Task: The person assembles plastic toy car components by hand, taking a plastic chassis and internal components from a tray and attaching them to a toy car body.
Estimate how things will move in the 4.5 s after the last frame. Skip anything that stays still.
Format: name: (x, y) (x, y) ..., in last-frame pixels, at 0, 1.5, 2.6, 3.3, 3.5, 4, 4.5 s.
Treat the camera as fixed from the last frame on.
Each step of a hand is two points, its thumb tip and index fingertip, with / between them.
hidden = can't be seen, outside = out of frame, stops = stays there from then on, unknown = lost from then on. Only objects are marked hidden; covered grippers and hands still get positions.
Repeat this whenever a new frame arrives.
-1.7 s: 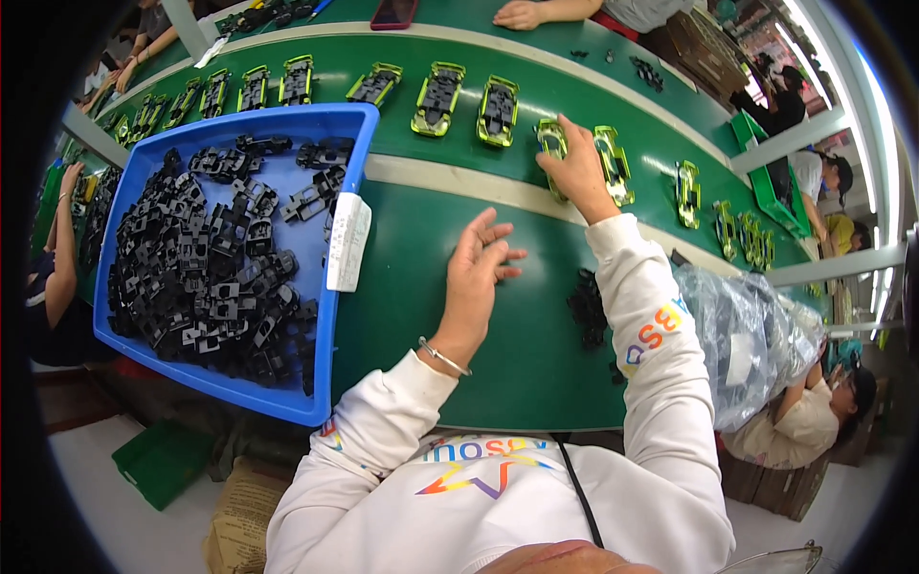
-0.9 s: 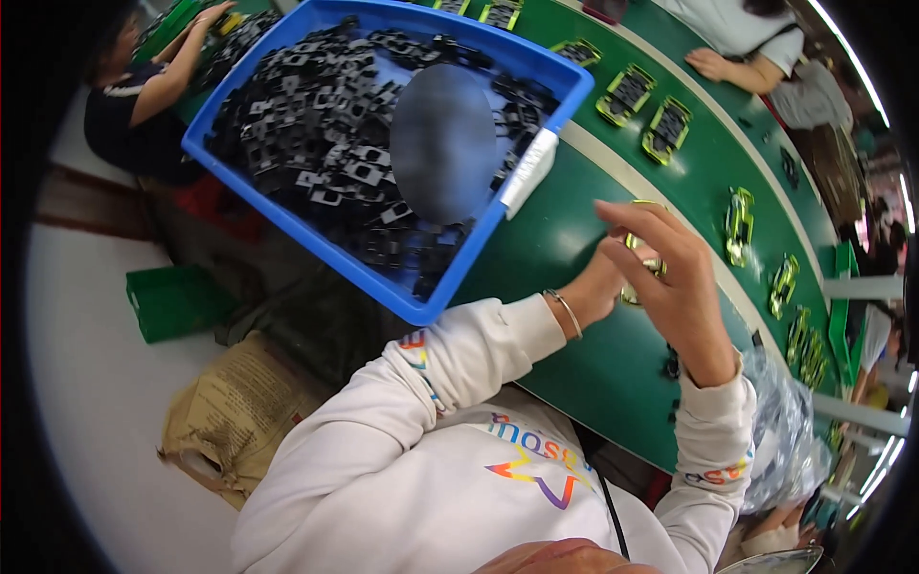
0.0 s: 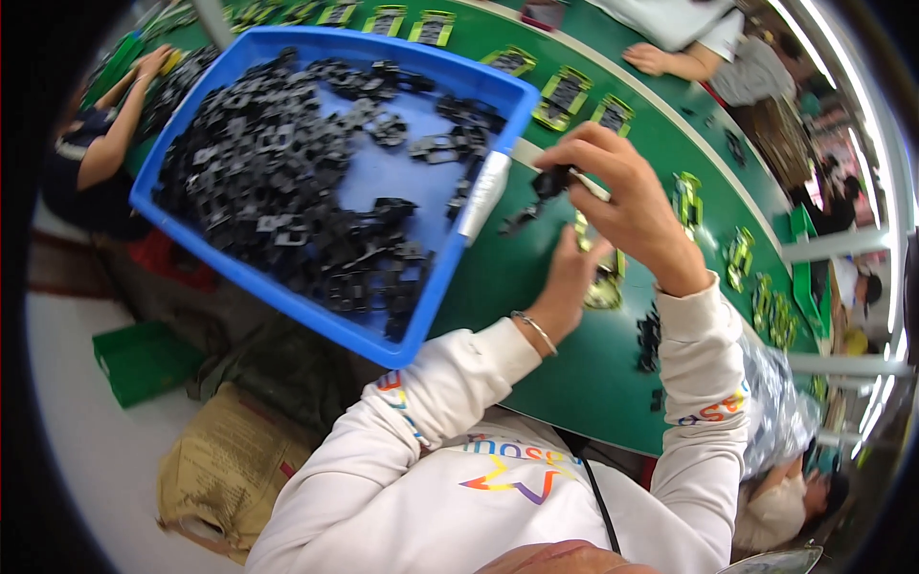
lime green toy car body: (603, 263) (594, 235) (597, 241) (601, 256) (608, 261) (616, 274) (604, 268)
black plastic chassis: (538, 195) (607, 237) (606, 239) (608, 250) (614, 257) (619, 269) (605, 265)
left hand: (607, 237)/(598, 223) (564, 214)/(604, 214) (570, 214)/(604, 214) (590, 226)/(614, 225) (609, 244)/(618, 228) (630, 268)/(631, 241) (619, 256)/(616, 240)
right hand: (585, 185)/(550, 164) (600, 277)/(625, 243) (611, 279)/(632, 247) (617, 285)/(625, 257) (633, 286)/(639, 252) (635, 237)/(616, 227) (680, 409)/(686, 389)

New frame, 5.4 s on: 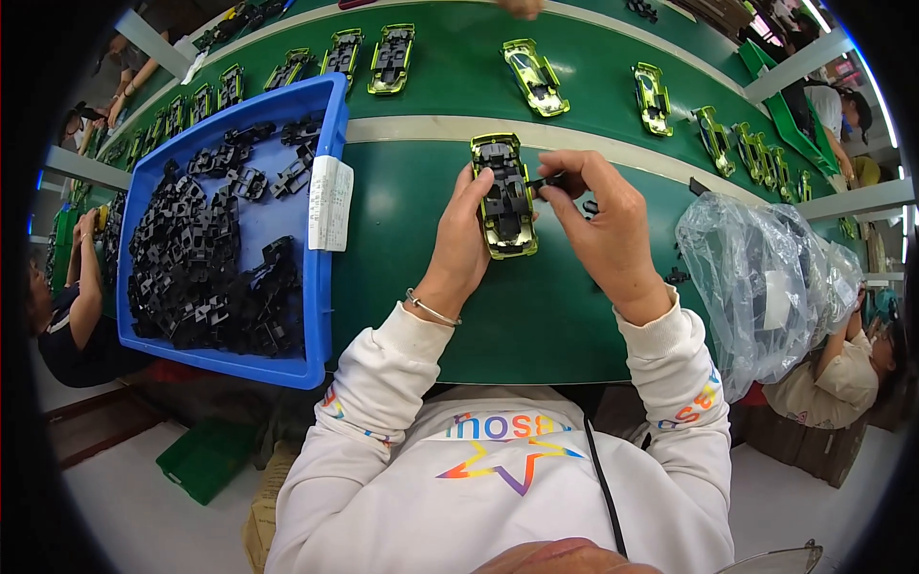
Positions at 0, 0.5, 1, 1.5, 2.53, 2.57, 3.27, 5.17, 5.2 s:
lime green toy car body: (504, 195) (509, 199) (504, 199) (515, 197) (465, 114) (460, 103) (435, 87) (481, 170) (481, 169)
black plastic chassis: (504, 191) (509, 196) (504, 196) (513, 194) (463, 110) (457, 99) (434, 83) (482, 162) (482, 162)
small black plastic part: (544, 182) (507, 169) (502, 179) (510, 178) (459, 97) (455, 86) (432, 73) (481, 149) (482, 148)
left hand: (488, 168)/(506, 157) (499, 184)/(508, 164) (477, 173)/(509, 162) (501, 189)/(513, 158) (449, 165)/(450, 143) (445, 167)/(446, 148) (415, 170)/(434, 155) (455, 158)/(489, 147) (455, 158)/(490, 146)
right hand: (550, 191)/(547, 172) (526, 183)/(529, 161) (536, 201)/(519, 177) (536, 202)/(515, 173) (472, 113)/(476, 106) (466, 96)/(472, 89) (440, 76)/(450, 72) (524, 235)/(522, 232) (523, 235)/(522, 233)

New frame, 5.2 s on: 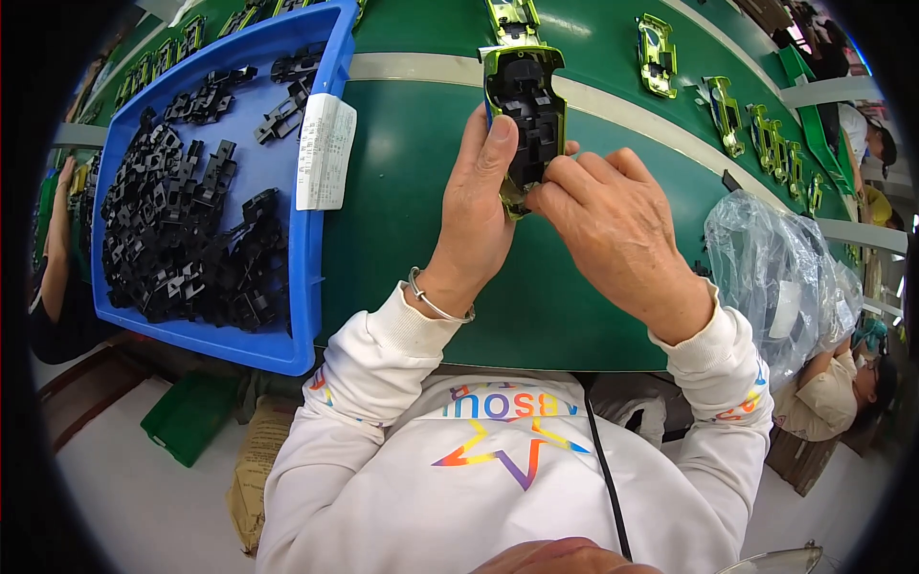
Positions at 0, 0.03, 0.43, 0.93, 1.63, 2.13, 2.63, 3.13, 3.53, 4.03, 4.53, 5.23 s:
lime green toy car body: (524, 129) (525, 128) (523, 134) (526, 137) (525, 126) (467, 107) outside outside stops
black plastic chassis: (527, 121) (528, 120) (526, 126) (528, 127) (530, 116) (461, 99) outside outside stops
small black plastic part: (526, 103) (527, 103) (526, 107) (525, 104) (510, 95) (493, 101) outside outside hidden hidden hidden hidden
lime green toy car body: (513, 17) (513, 17) (513, 17) (513, 17) (513, 17) (513, 17) (513, 17) (513, 17) (486, 15) (465, 139) (490, 138) (507, 133)
black plastic chassis: (283, 113) (283, 113) (283, 113) (283, 113) (283, 113) (283, 113) (283, 113) (283, 113) (283, 113) (283, 113) (249, 78) (522, 130)
left hand: (495, 111)/(533, 102) (495, 111)/(533, 102) (485, 119)/(536, 103) (470, 117)/(533, 96) (465, 110)/(524, 85) (462, 106)/(504, 93) (438, 115)/(465, 99) (475, 124)/(497, 112) (435, 108)/(454, 93) (456, 102)/(473, 87) (467, 110)/(494, 99) (456, 108)/(508, 90)
right hand: (560, 211)/(559, 208) (559, 210)/(560, 209) (551, 220)/(551, 219) (547, 226)/(534, 211) (557, 213)/(578, 145) (510, 84)/(513, 60) outside outside (467, 4)/outside (298, 112)/(276, 85) (249, 110)/(242, 82) (529, 183)/(542, 140)

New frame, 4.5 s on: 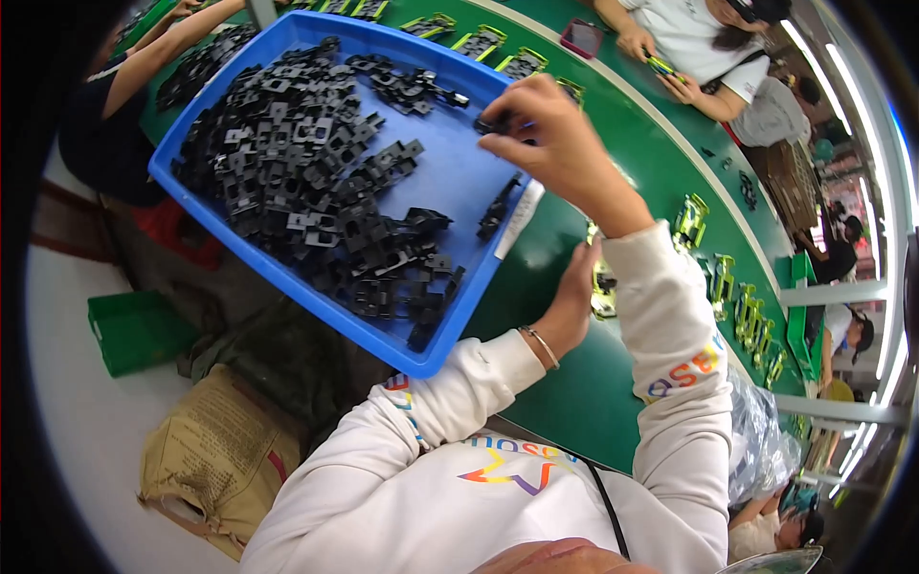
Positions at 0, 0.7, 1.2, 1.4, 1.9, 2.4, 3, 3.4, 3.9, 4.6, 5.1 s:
lime green toy car body: (602, 273) (613, 273) (608, 266) (608, 269) (611, 269) (605, 275) (604, 281) (616, 294) (626, 302) stops
black plastic chassis: (503, 125) (628, 279) (621, 267) (616, 267) (615, 266) (606, 271) (605, 278) (617, 289) (628, 297) stops
small black plastic part: hidden hidden hidden hidden hidden hidden (642, 346) (642, 316) (643, 292) stops
left hand: (587, 242)/(598, 241) (596, 243)/(626, 247) (591, 244)/(620, 248) (593, 246)/(622, 249) (605, 256)/(623, 257) (614, 262)/(616, 252) (614, 264)/(616, 259) (610, 259)/(631, 273) (625, 269)/(642, 280) (632, 279)/(643, 275) (634, 283)/(648, 276)
right hand: (486, 147)/(492, 121) (617, 313)/(641, 292) (612, 298)/(643, 269) (616, 301)/(644, 273) (613, 308)/(634, 278) (666, 324)/(677, 303) (638, 361)/(644, 349) (651, 328)/(652, 307) (647, 307)/(650, 295) stops

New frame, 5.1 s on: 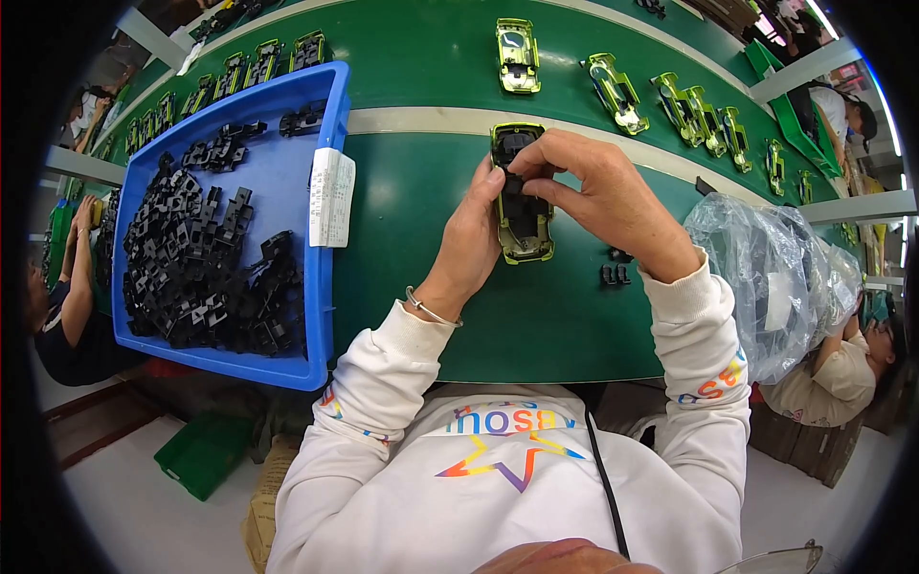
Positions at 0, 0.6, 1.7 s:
lime green toy car body: (523, 192) (517, 190) (545, 213)
black plastic chassis: (521, 187) (516, 185) (544, 208)
small black plastic part: (515, 177) (514, 179) (543, 207)
left hand: (498, 169)/(525, 148) (492, 171)/(516, 145) (522, 185)/(549, 164)
right hand: (533, 191)/(522, 172) (539, 199)/(536, 185) (567, 220)/(535, 213)

